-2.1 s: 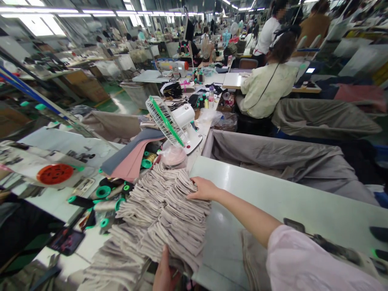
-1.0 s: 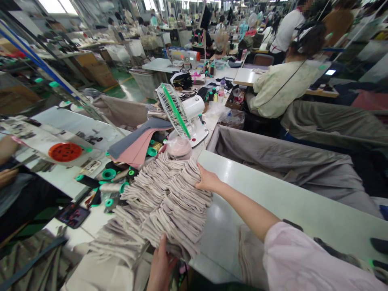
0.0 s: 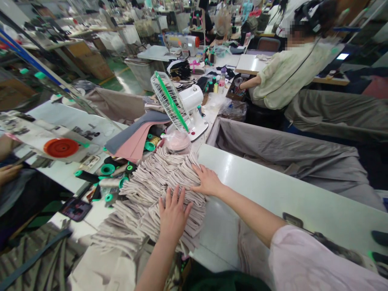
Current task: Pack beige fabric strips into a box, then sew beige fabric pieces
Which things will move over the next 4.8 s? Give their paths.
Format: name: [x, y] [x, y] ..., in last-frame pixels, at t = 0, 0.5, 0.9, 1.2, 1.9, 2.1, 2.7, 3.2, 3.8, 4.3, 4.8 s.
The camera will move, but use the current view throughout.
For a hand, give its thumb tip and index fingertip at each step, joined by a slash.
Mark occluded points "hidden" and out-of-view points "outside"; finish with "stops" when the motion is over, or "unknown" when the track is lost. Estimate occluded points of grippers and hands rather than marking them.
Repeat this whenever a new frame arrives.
left hand: [190, 203]/[184, 189] [185, 205]/[179, 195] [176, 212]/[173, 203] [181, 207]/[176, 194] [177, 204]/[173, 197] [176, 205]/[174, 195] [175, 206]/[177, 193] [175, 205]/[175, 195] stops

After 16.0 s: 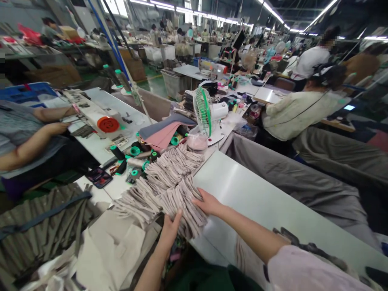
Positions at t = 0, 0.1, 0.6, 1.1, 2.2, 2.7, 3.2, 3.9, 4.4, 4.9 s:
bundle of beige fabric strips: [184, 206] [184, 205] [187, 204] [187, 204] [187, 203] [192, 201] [190, 202] [192, 202] [193, 201] [191, 205]
right hand: [192, 201]/[195, 189] [192, 204]/[196, 190] [198, 192]/[197, 189] [199, 191]/[198, 188] [190, 207]/[196, 183] [199, 196]/[196, 181] [190, 203]/[196, 182] [198, 198]/[199, 177] [197, 198]/[198, 178] [194, 205]/[199, 182]

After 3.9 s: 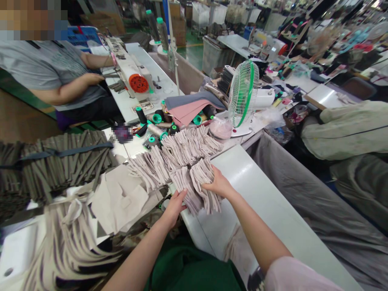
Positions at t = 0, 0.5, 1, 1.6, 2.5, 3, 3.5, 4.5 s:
bundle of beige fabric strips: [197, 186] [198, 186] [195, 189] [173, 212] outside hidden hidden hidden
left hand: [186, 189]/[188, 188] [189, 190]/[188, 185] [200, 196]/[197, 187] [164, 219]/[167, 210] unknown
right hand: [204, 185]/[211, 165] [204, 185]/[210, 165] [198, 190]/[209, 169] [180, 228]/[195, 194] outside unknown

